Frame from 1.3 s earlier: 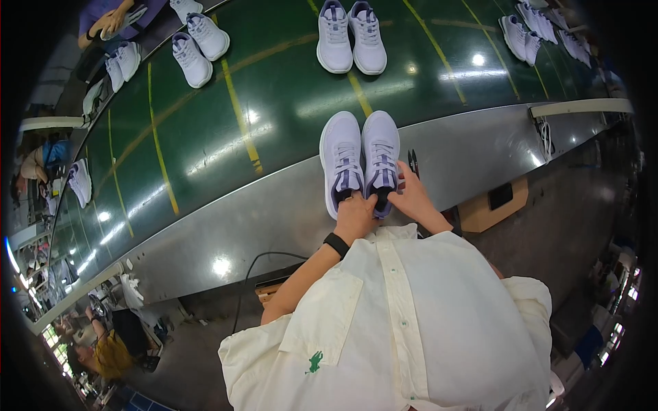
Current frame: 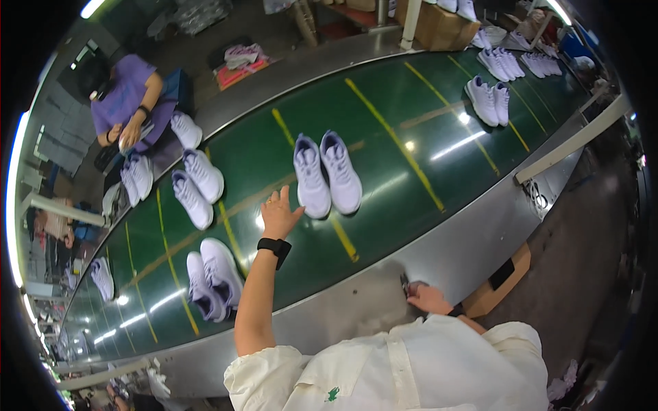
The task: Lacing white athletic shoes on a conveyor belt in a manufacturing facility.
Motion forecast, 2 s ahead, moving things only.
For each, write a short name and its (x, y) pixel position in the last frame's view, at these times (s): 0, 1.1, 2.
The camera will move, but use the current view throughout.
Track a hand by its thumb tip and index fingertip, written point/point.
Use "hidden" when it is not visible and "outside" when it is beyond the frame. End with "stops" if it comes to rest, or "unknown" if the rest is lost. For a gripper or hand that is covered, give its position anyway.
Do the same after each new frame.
white and lavender sneaker: (340, 173) (332, 300) (339, 313)
white and lavender sneaker: (311, 178) (370, 282) (376, 281)
left hand: (300, 210)/(285, 188) (353, 310)/(353, 307) (334, 324)/(324, 307)
right hand: (412, 300)/(416, 295) (417, 288)/(418, 287) (361, 318)/(354, 310)

